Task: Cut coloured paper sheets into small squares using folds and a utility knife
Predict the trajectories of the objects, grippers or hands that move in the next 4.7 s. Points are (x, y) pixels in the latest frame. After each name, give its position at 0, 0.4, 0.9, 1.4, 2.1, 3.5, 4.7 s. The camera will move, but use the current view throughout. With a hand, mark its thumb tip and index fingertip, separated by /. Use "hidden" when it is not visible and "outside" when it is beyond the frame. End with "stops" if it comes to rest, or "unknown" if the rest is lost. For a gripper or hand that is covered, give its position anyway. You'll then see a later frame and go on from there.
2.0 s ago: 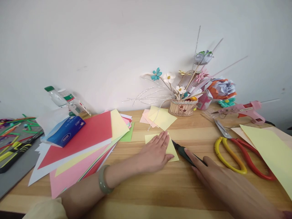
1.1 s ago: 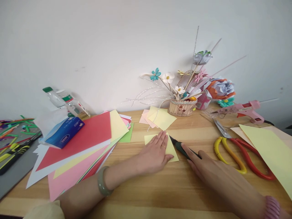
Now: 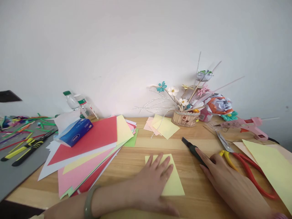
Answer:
dark green utility knife: (197, 153) (191, 150) (192, 143) stops
small yellow paper square: (165, 175) (159, 203) (167, 126) stops
left hand: (180, 211)/(175, 165) outside (170, 134)/(167, 122) (142, 137)/(142, 140) (118, 144)/(119, 137) (115, 146)/(117, 134) (106, 134)/(109, 132)
right hand: (212, 166)/(198, 150) (200, 159)/(194, 148) (194, 155)/(191, 144) (209, 155)/(201, 144) unknown

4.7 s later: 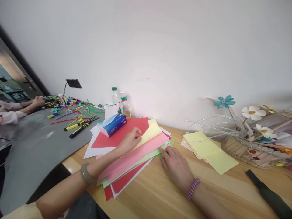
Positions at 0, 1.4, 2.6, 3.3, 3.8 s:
left hand: (140, 138)/(142, 136) (146, 138)/(140, 142) (146, 141)/(144, 148) (146, 137)/(147, 138) (142, 133)/(146, 127)

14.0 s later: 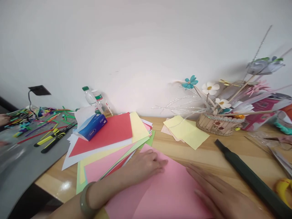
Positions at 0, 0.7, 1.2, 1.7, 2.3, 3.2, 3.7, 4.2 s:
large pink paper sheet: (167, 190) (164, 184) (163, 185) (162, 186) (160, 190) (164, 187) (160, 192) (160, 190)
left hand: (163, 169)/(166, 163) (162, 162)/(164, 157) (163, 162)/(163, 159) (162, 163)/(162, 161) (158, 156)/(161, 158) (156, 157)/(162, 157) (164, 172)/(163, 156) (162, 173)/(163, 155)

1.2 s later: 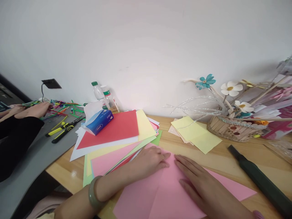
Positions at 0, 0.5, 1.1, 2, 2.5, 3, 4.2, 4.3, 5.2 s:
large pink paper sheet: (170, 187) (169, 188) (166, 192) (170, 190) (166, 195) (166, 193) (169, 195) (168, 198) (167, 194)
left hand: (170, 164)/(170, 161) (170, 165)/(169, 162) (165, 158)/(168, 159) (163, 158)/(169, 158) (171, 174)/(171, 158) (169, 175)/(170, 156) (172, 212)/(175, 161) (173, 199)/(175, 162) (170, 183)/(175, 162)
right hand: (183, 180)/(175, 161) (182, 179)/(175, 160) outside/(166, 176) unknown

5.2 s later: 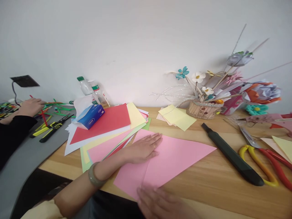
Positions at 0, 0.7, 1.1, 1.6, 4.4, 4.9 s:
large pink paper sheet: (157, 161) (154, 162) (155, 163) (155, 163) hidden (152, 171)
right hand: (153, 216)/(135, 200) (205, 185)/(213, 152) (197, 191)/(206, 153) (204, 188)/(216, 154) (210, 187)/(216, 154) (227, 203)/(220, 180)

